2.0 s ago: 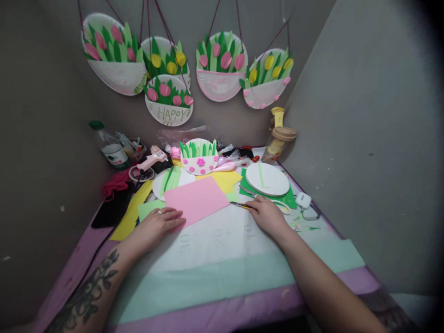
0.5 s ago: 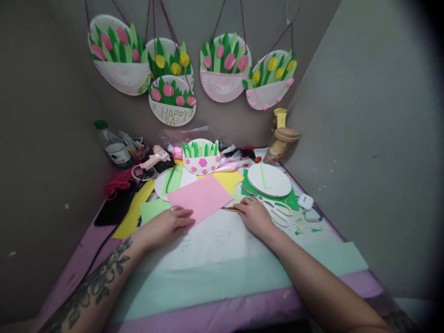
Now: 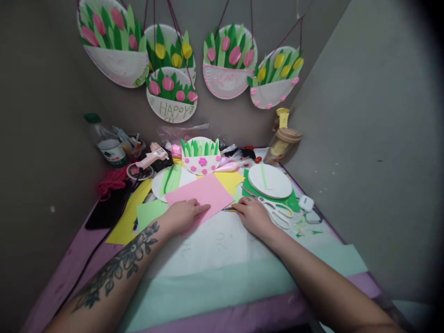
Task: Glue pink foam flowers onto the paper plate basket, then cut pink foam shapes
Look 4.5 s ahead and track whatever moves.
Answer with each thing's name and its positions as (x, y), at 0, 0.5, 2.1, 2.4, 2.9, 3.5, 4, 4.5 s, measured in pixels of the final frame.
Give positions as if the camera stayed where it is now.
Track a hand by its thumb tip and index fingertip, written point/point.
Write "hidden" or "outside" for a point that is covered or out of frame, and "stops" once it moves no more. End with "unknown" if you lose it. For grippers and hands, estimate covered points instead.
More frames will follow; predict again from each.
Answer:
yellow craft knife: (234, 209) (228, 213) (211, 223) (207, 227) (201, 232) (212, 212) (275, 186) (276, 176)
right hand: (238, 209)/(231, 208) (236, 212)/(230, 211) (223, 222)/(216, 220) (220, 224)/(212, 221) (215, 229)/(207, 228) (226, 211)/(218, 207) (249, 186)/(249, 175) (226, 197)/(227, 185)

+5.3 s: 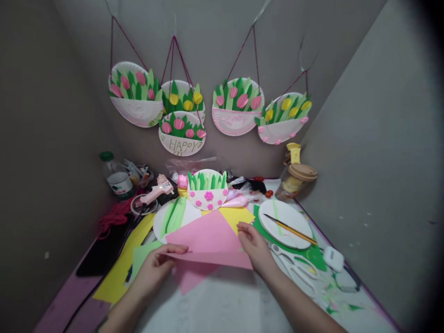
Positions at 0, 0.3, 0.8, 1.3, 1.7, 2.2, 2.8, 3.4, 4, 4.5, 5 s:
pink foam sheet, folded and trimmed: (210, 258) (208, 249) (201, 255) (203, 247) (217, 312) (201, 287) (209, 260) (211, 256) stops
pink foam sheet, large flat piece: (203, 233) (203, 233) (216, 224) (280, 212) stops
left hand: (180, 259)/(183, 252) (181, 253)/(182, 252) (177, 252)/(179, 250) (181, 251)/(181, 246) (185, 274)/(194, 262) (180, 259)/(187, 240) (191, 273)/(193, 242) (189, 262)/(186, 270) (191, 264)/(181, 264) (191, 264)/(184, 259) (192, 263)/(185, 260)
right hand: (242, 231)/(238, 229) (235, 236)/(237, 226) (248, 231)/(248, 234) (302, 221)/(312, 211) (242, 282)/(235, 259) (228, 297)/(219, 294) (229, 250)/(239, 259) (233, 250)/(238, 254) (237, 249)/(245, 256) (238, 247)/(245, 254) (238, 245)/(247, 243)

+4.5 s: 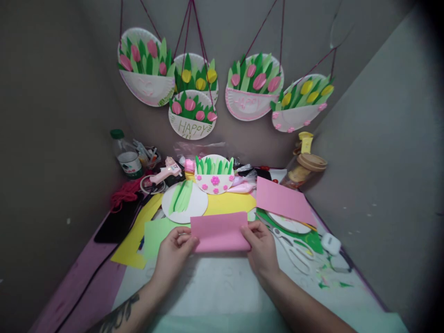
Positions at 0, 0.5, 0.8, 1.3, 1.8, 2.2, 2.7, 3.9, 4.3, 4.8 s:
pink foam sheet, folded and trimmed: (219, 232) (219, 232) (219, 235) (219, 233) (218, 233) (220, 235) (219, 241) (218, 243) stops
left hand: (199, 237)/(192, 234) (199, 236)/(192, 234) (200, 238)/(196, 240) (199, 239)/(195, 239) (198, 240)/(195, 238) (201, 240)/(196, 238) (196, 245)/(192, 243) (210, 245)/(212, 242) (209, 246)/(211, 244) (200, 274)/(213, 233)
right hand: (243, 226)/(248, 233) (243, 224)/(251, 223) (240, 225)/(247, 224) (242, 223)/(240, 218) (240, 223)/(240, 218) (241, 223)/(241, 219) (239, 230)/(240, 223) (227, 280)/(216, 268) (201, 284)/(195, 270) (222, 277)/(216, 267)

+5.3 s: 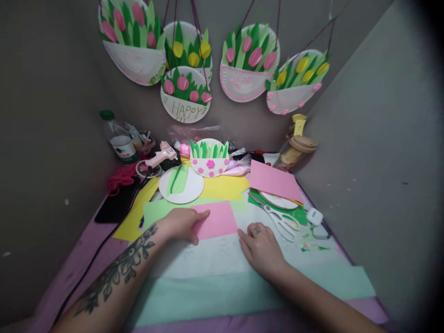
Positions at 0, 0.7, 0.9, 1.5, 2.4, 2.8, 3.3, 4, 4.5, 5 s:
pink foam sheet, folded and trimmed: (213, 220) (210, 219) (213, 220) (212, 220) (213, 220) (213, 220) (213, 220) (212, 211) stops
yellow craft knife: (294, 202) (294, 202) (294, 202) (294, 202) (289, 198) (287, 197) (283, 198) (280, 219) (255, 220) (249, 224)
left hand: (196, 245)/(209, 211) (196, 246)/(208, 211) (196, 244)/(208, 211) (195, 246)/(208, 210) (194, 247)/(207, 210) (195, 246)/(207, 210) (194, 245)/(207, 210) (218, 223)/(224, 216) (214, 220)/(219, 218) (212, 217)/(218, 215)
right hand: (242, 238)/(238, 233) (228, 239)/(226, 233) (210, 257)/(206, 239) (224, 252)/(219, 233) (303, 204)/(296, 196) (300, 204)/(291, 199) (302, 206)/(300, 202) (273, 216)/(264, 212) (263, 226)/(254, 215) (258, 228)/(249, 220)

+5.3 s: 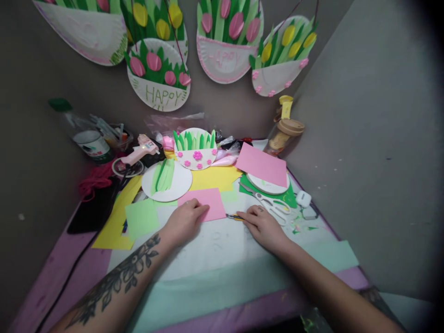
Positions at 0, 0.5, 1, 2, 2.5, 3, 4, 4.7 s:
yellow craft knife: (239, 217) (238, 219) (236, 222) (219, 226) (206, 230) (192, 236) (265, 175) (265, 175)
left hand: (202, 214)/(210, 210) (199, 213)/(210, 206) (201, 212)/(210, 206) (204, 210)/(209, 207) (199, 207)/(205, 204) (197, 207)/(202, 207) (202, 225)/(206, 207) (188, 197)/(188, 193)
right hand: (246, 219)/(236, 214) (246, 220)/(236, 217) (243, 222)/(234, 218) (227, 228)/(218, 221) (213, 231)/(205, 224) (203, 233)/(194, 229) (217, 197)/(213, 191) (223, 186)/(218, 183)

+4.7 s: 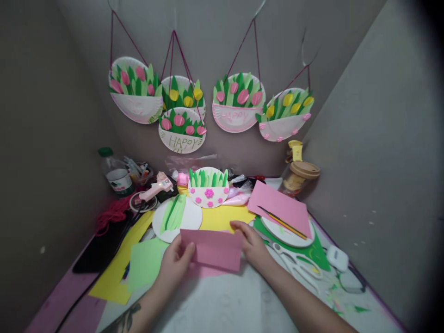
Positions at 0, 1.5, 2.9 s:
pink foam sheet, folded and trimmed: (211, 251) (220, 267) (220, 267)
blue patterned pencil: (126, 272) hidden (114, 279)
left hand: (197, 243)/(198, 237) (115, 239)/(120, 234) outside
right hand: (235, 232)/(230, 226) (236, 253)/(229, 232) (233, 257)/(229, 236)

